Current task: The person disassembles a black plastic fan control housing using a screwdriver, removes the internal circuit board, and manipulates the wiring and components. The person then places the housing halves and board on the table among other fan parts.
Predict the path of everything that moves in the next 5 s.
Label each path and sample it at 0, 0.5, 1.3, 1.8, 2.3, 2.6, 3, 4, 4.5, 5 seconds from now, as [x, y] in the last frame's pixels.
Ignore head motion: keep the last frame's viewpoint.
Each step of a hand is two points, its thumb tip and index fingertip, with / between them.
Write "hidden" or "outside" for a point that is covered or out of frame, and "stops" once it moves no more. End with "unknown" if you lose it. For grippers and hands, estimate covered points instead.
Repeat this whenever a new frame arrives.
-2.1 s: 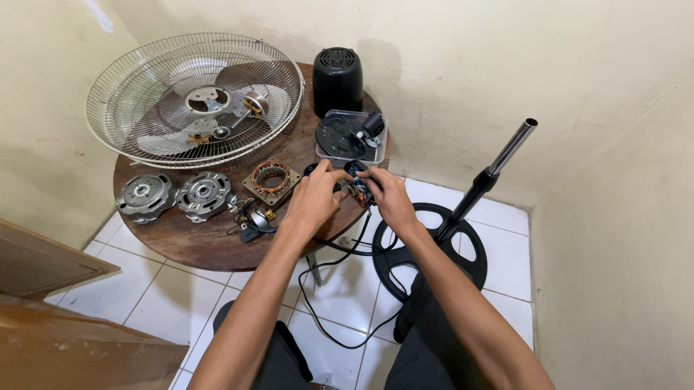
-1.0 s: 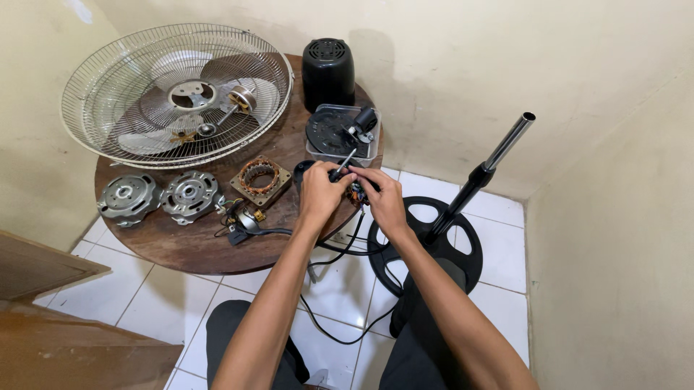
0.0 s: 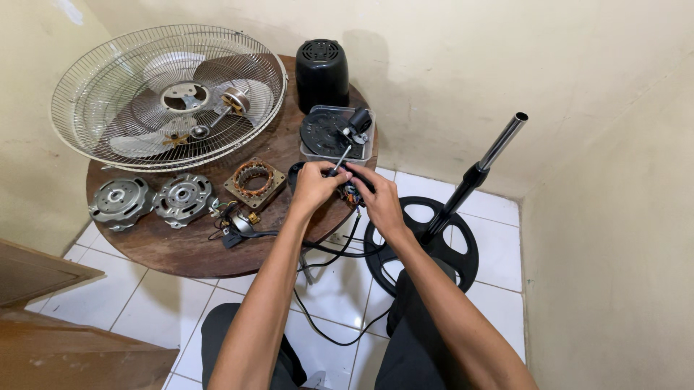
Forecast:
black-handled screwdriver: [334, 168] [334, 165] [318, 162] [304, 165] [304, 173] [306, 174] [309, 194] [309, 189] [329, 198] [318, 195]
black control housing half with circuit board: [351, 185] [351, 185] [340, 183] [335, 179] [335, 181] [341, 183] stops
left hand: [347, 175]/[342, 173] [350, 173]/[346, 178] [337, 168]/[335, 166] [317, 172]/[318, 166] [304, 181]/[304, 170] [320, 181]/[310, 170] [317, 202]/[310, 193] [319, 193]/[310, 180] [331, 207]/[328, 195] [318, 202]/[320, 189]
right hand: [352, 178]/[349, 162] [352, 178]/[349, 162] [341, 177]/[335, 155] [339, 174]/[336, 157] [344, 174]/[340, 161] [350, 176]/[346, 163] [353, 174]/[345, 171] [338, 208]/[338, 169] [338, 207]/[339, 179] [337, 206]/[344, 190]

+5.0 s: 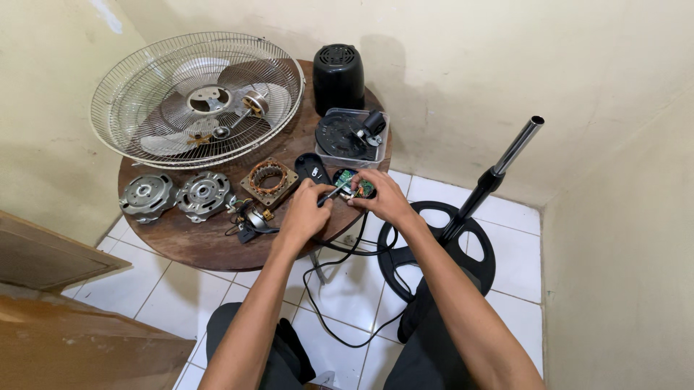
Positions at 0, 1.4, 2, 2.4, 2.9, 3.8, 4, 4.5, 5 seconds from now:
black-handled screwdriver: [331, 194] [332, 169] [330, 161] [335, 162] [336, 158] [337, 159] [335, 159] [340, 162] [345, 160]
left hand: [331, 200]/[333, 188] [340, 178]/[333, 153] [340, 165]/[336, 162] [343, 164]/[336, 159] [345, 161]/[337, 155] [346, 161]/[333, 149] [347, 161]/[331, 148] [353, 170]/[339, 149] [358, 174]/[343, 145]

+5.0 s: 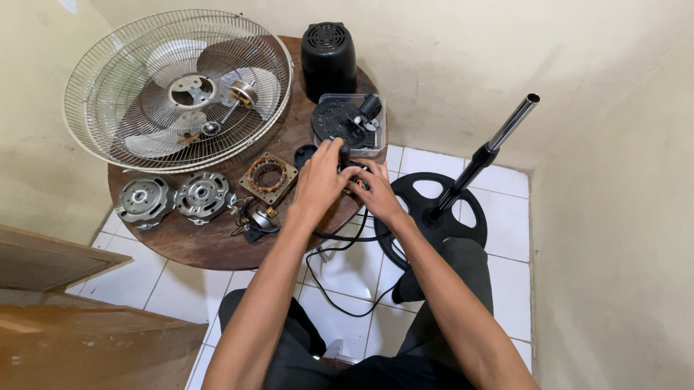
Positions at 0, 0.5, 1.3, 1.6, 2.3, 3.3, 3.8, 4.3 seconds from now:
black-handled screwdriver: [344, 156] [348, 153] [333, 164] [327, 166] [325, 158] [332, 158] [333, 154] [331, 159]
left hand: [357, 169]/[340, 140] [354, 155]/[346, 142] [337, 155]/[337, 137] [335, 162]/[329, 153] [337, 153]/[329, 145] [343, 155]/[339, 142] [340, 152]/[339, 138] [339, 150]/[339, 141]

